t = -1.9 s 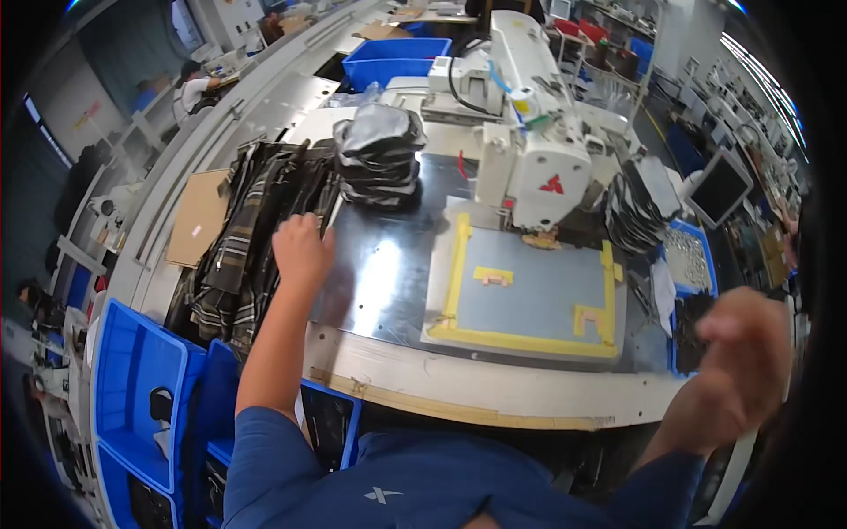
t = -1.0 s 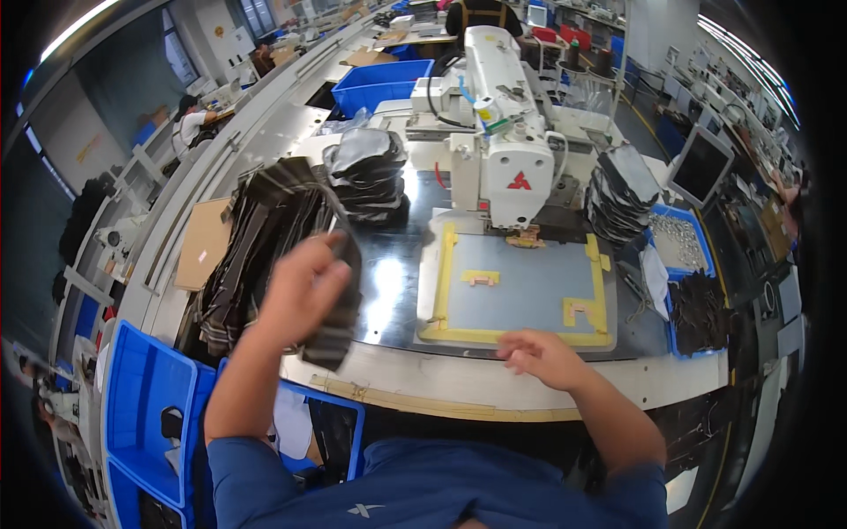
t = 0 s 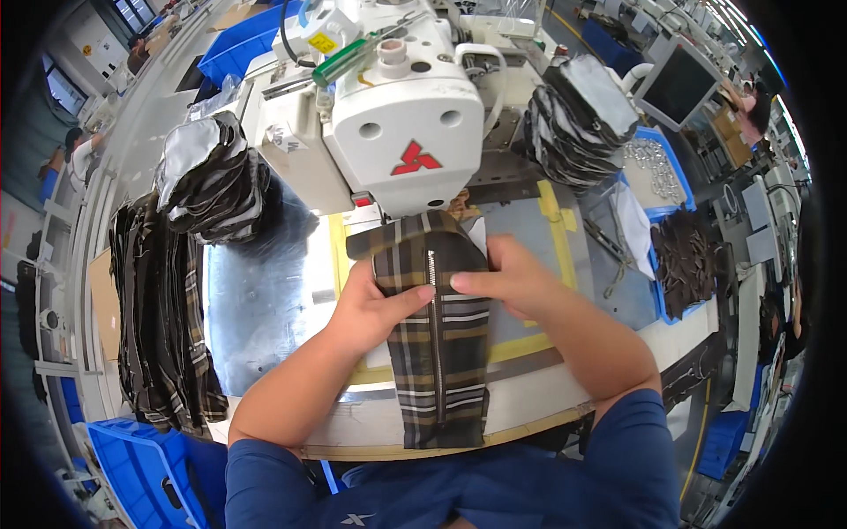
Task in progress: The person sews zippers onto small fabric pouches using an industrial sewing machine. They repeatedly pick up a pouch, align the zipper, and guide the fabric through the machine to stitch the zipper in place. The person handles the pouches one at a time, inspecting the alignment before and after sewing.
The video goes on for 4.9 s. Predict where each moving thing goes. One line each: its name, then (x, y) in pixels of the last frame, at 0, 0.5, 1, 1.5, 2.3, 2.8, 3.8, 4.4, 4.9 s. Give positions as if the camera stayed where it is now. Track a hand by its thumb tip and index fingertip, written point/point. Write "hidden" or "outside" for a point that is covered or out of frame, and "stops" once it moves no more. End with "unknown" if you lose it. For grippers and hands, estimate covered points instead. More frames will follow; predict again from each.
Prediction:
plaid fabric zipper panel with dark lining: (435, 324) (460, 308) (412, 303) (458, 322) (474, 332) (467, 332) (468, 322) (476, 327) (474, 330)
left hand: (434, 292)/(430, 249) (455, 299)/(467, 272) (376, 251)/(379, 212) (463, 311)/(469, 285) (475, 348)/(487, 320) (458, 329)/(450, 307) (465, 361)/(480, 362) (452, 349)/(467, 354) (472, 356)/(470, 374)
right hand: (452, 280)/(444, 264) (491, 324)/(489, 300) (457, 395)/(423, 363) (486, 291)/(470, 239) (487, 306)/(464, 266) (476, 315)/(472, 269) (472, 331)/(453, 280) (511, 310)/(502, 281) (508, 323)/(507, 312)

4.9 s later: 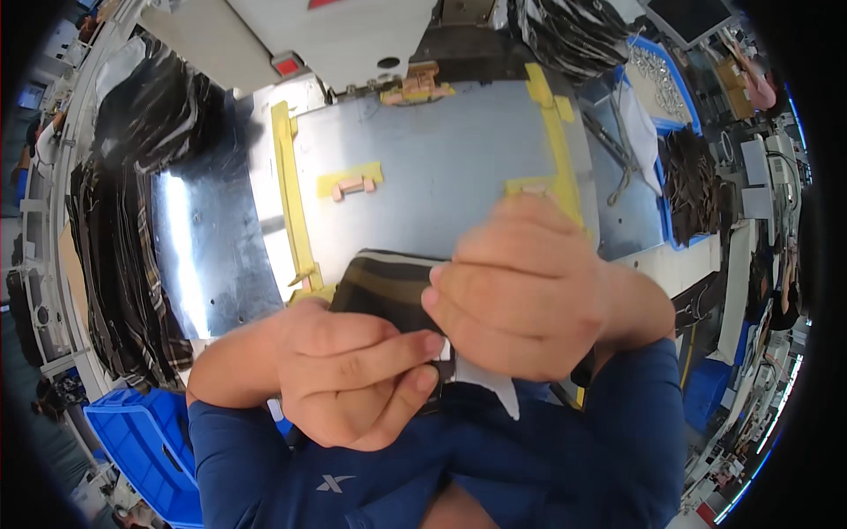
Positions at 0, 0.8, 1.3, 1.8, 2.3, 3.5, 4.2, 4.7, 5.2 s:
plaid fabric zipper panel with dark lining: (413, 324) (410, 308) (420, 307) (433, 316) (429, 297) (442, 228) (450, 216) (438, 220) (433, 224)
left hand: (412, 355)/(409, 378) (396, 396)/(366, 325) (377, 322)/(395, 316) (400, 321)/(401, 320) (415, 344)/(424, 325) (447, 211)/(419, 118) (447, 208)/(426, 120) (437, 186)/(413, 109) (437, 206)/(418, 129)
right hand: (461, 314)/(457, 305) (474, 322)/(458, 308) (475, 323)/(460, 321) (474, 333)/(470, 318) (468, 337)/(466, 325) (435, 113)/(456, 113) (461, 96)/(478, 88) (437, 269)/(446, 250) (399, 223)/(413, 204)

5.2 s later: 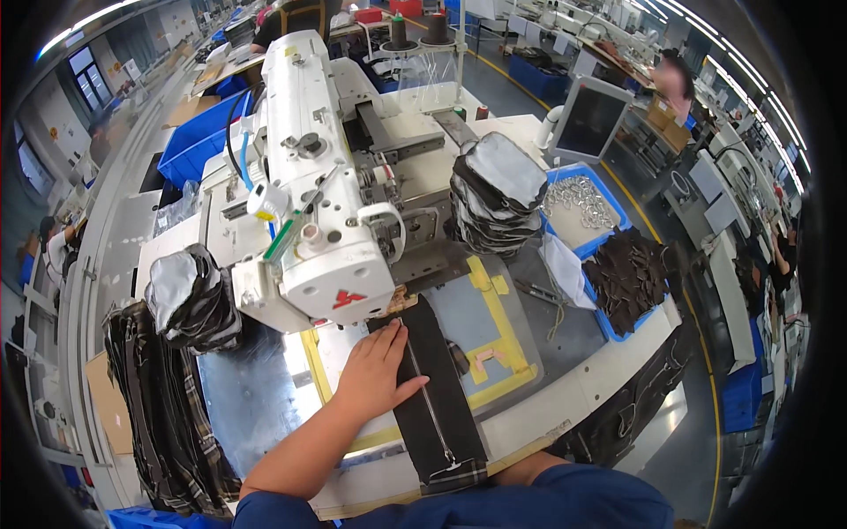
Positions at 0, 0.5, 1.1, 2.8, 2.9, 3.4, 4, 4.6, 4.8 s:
plaid fabric zipper panel with dark lining: (423, 393) (438, 383) (429, 386) (428, 387) (428, 388) (426, 385) (429, 382) stops
left hand: (424, 380)/(402, 329) (430, 357)/(407, 307) (429, 375)/(405, 319) (418, 384)/(399, 322) (416, 383)/(401, 320) (417, 381)/(401, 319) (422, 379)/(403, 319) (427, 378)/(415, 337) (429, 377)/(415, 338)
right hand: (399, 389)/(408, 373) (489, 455)/(488, 434) (425, 358)/(415, 323) (496, 302)/(498, 289) (568, 248)/(570, 246) (591, 256)/(600, 257) (597, 245)/(600, 249) (424, 306)/(419, 295) (428, 327)/(420, 319)

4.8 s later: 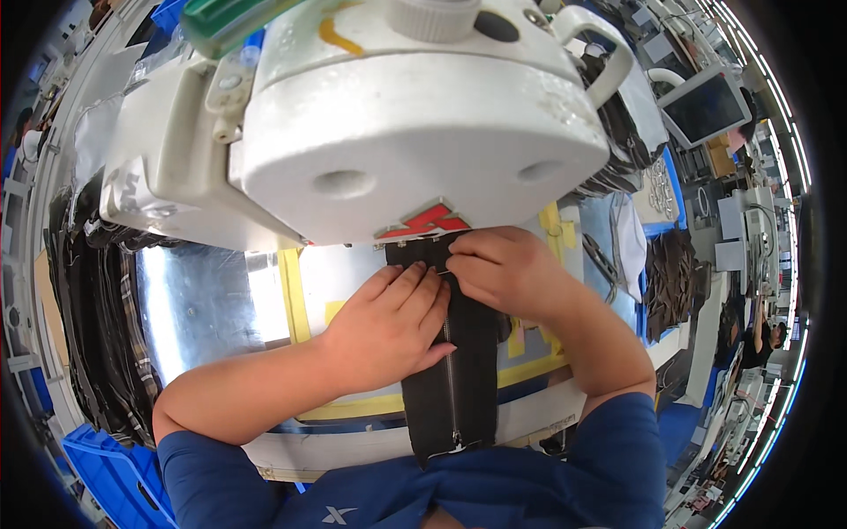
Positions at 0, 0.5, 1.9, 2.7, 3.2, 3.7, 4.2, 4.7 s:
plaid fabric zipper panel with dark lining: (449, 354) (451, 355) (429, 354) (418, 357) (420, 356) (413, 352) (436, 342) (439, 343)
left hand: (445, 345)/(441, 289) (445, 345)/(440, 292) (421, 324)/(409, 250) (411, 330)/(397, 251) (412, 330)/(397, 249) (400, 330)/(391, 247) (424, 333)/(418, 257) (421, 330)/(422, 259)
right hand: (461, 277)/(456, 265) (461, 277)/(456, 262) (444, 267)/(431, 249) (430, 271)/(416, 250) (433, 274)/(420, 250) (422, 273)/(407, 247) (610, 208)/(609, 204) (651, 195)/(651, 194)

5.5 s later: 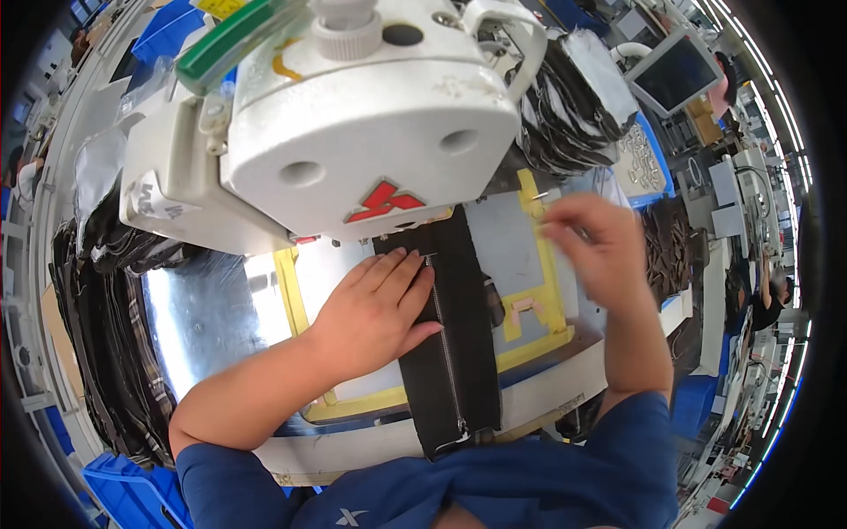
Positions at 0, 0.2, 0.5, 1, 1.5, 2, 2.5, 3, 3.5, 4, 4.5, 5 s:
plaid fabric zipper panel with dark lining: (445, 337) (443, 342) (446, 345) (445, 342) (446, 345) (446, 343) (444, 338) (417, 340) (424, 337) (417, 334) stops
small silver metal ring: (540, 196) (429, 244) (422, 251) (420, 245) (419, 236) hidden hidden hidden hidden hidden hidden hidden
left hand: (429, 327)/(428, 272) (430, 326)/(427, 266) (432, 329)/(430, 262) (429, 331)/(422, 260) (430, 325)/(423, 250) (431, 323)/(420, 249) (422, 315)/(417, 251) (400, 291)/(380, 247) (406, 298)/(389, 247) (407, 296)/(385, 242) (418, 312)/(384, 241) (433, 333)/(381, 240)
right hand: (549, 224)/(549, 215) (449, 243)/(443, 234) (445, 252)/(436, 249) (439, 250)/(439, 239) (446, 250)/(437, 237) (454, 267)/(436, 238) (450, 255)/(434, 232) (410, 245)/(403, 229) (420, 244)/(417, 237) (420, 254)/(411, 234) (411, 290)/(408, 238) (407, 302)/(403, 232)

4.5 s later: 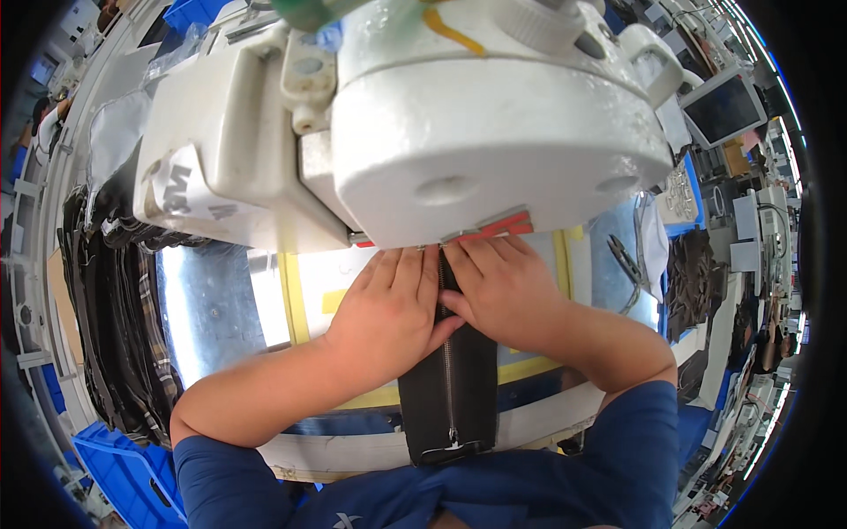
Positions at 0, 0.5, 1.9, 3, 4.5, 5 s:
plaid fabric zipper panel with dark lining: (447, 350) (448, 353) (449, 353) (481, 395) stops
small pouch piece with pale gray backing: (116, 135) hidden hidden (421, 358) (450, 340) (446, 340)
left hand: (452, 323)/(428, 247) (464, 345)/(425, 245) (456, 331)/(430, 237) (421, 412)/(434, 398) (420, 300)/(426, 284) (416, 295)/(425, 282)
right hand: (448, 300)/(453, 247) (442, 311)/(449, 239) (439, 307)/(451, 236) (422, 315)/(414, 276) (457, 304)/(454, 291) (447, 301)/(444, 278)

